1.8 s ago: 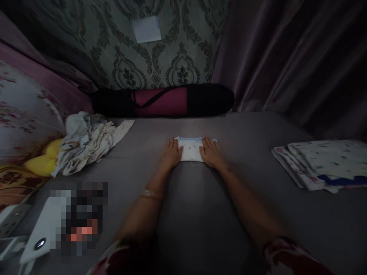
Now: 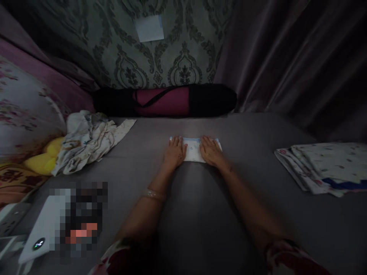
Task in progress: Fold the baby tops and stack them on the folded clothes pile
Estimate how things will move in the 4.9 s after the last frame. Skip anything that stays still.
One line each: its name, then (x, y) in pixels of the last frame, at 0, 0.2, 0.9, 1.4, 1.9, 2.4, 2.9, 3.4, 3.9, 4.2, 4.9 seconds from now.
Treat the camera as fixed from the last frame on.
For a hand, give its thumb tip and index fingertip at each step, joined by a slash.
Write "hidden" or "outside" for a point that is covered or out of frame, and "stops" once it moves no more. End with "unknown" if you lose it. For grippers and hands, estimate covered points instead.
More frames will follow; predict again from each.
white baby top with blue trim: (194, 150) (194, 150) (195, 149) (196, 143) (200, 150) (201, 160) stops
left hand: (186, 144)/(182, 138) (183, 144)/(179, 138) (174, 141)/(176, 137) (173, 132)/(175, 129) (176, 152)/(181, 150) (183, 153)/(183, 152) (194, 157)/(195, 149) (195, 156)/(193, 147) (197, 157)/(195, 148) (195, 156)/(191, 147) (187, 153)/(182, 145)
right hand: (201, 145)/(201, 137) (204, 145)/(205, 137) (210, 141)/(207, 137) (216, 135)/(214, 133) (225, 155)/(221, 153) (218, 153)/(216, 155) (197, 160)/(195, 148) (198, 159)/(195, 147) (199, 161)/(197, 149) (200, 159)/(201, 147) (208, 156)/(211, 146)

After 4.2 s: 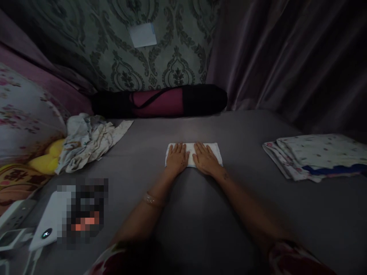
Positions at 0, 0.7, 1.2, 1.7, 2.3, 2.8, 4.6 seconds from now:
white baby top with blue trim: (193, 154) (193, 154) (193, 154) (193, 154) (193, 154) (193, 154) (225, 150)
left hand: (189, 152)/(186, 145) (182, 151)/(177, 144) (172, 144)/(173, 141) (159, 140)/(165, 139) (167, 141)/(170, 138) (183, 153)/(184, 147) (211, 138)/(202, 129)
right hand: (194, 155)/(195, 144) (202, 152)/(205, 143) (197, 150)/(199, 142) (183, 153)/(183, 145) (176, 150)/(177, 141) (187, 153)/(188, 144) (249, 151)/(249, 153)

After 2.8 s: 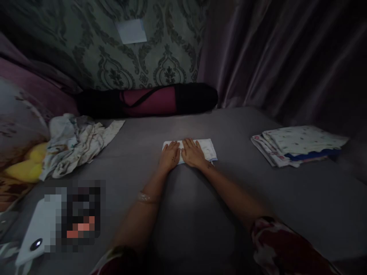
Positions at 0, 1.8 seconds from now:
white baby top with blue trim: (189, 150) (219, 144)
left hand: (179, 149)/(180, 144) (206, 132)/(197, 125)
right hand: (183, 149)/(183, 140) (240, 144)/(240, 145)

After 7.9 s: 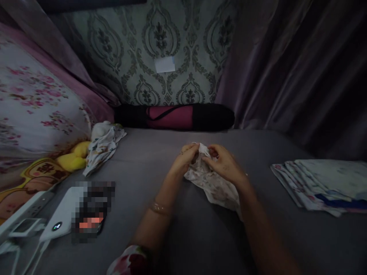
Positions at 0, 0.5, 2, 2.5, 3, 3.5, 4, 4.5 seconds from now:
cream patterned long-sleeved baby top: (213, 182) (212, 172) (193, 157) (199, 165) (201, 147) (202, 141) (208, 154) (202, 134)
left hand: (201, 142)/(196, 153) (191, 140)/(193, 143) (172, 107)/(163, 111) (175, 107)/(169, 110) (183, 107)/(178, 110) (173, 104)/(173, 108) (179, 103)/(176, 108) (171, 95)/(170, 102)
right hand: (207, 155)/(208, 148) (222, 148)/(218, 148) (235, 114)/(238, 117) (228, 118)/(235, 120) (230, 115)/(234, 116) (240, 114)/(237, 119) (241, 106)/(238, 110) (237, 94)/(234, 101)

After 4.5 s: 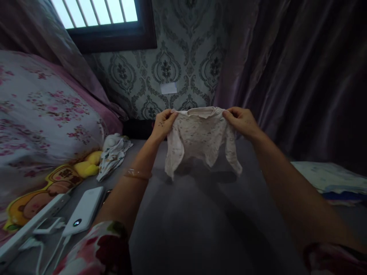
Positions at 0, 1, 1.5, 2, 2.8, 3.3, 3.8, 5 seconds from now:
cream patterned long-sleeved baby top: (201, 137) (202, 183) (198, 192) (196, 186) (196, 186) (196, 186) hidden hidden
left hand: (178, 113)/(177, 117) (172, 144)/(167, 150) (182, 160)/(178, 164) (182, 156)/(180, 159) (186, 155)/(184, 156) (184, 157)/(185, 153) (213, 165)/(217, 164) (216, 167)/(217, 162)
right hand: (223, 112)/(222, 117) (223, 142)/(225, 148) (209, 160)/(211, 163) (208, 157)/(209, 159) (201, 156)/(202, 156) (228, 161)/(228, 161) unknown

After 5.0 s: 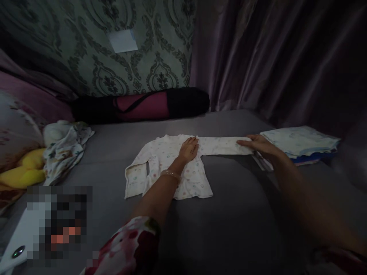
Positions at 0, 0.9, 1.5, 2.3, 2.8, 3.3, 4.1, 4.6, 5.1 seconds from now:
left hand: (198, 145)/(198, 140) (201, 148)/(201, 140) (201, 148)/(200, 140) (169, 147)/(169, 141) (131, 172)/(127, 175) (131, 172)/(132, 172) (98, 168)/(100, 166) (98, 159)/(98, 161) unknown

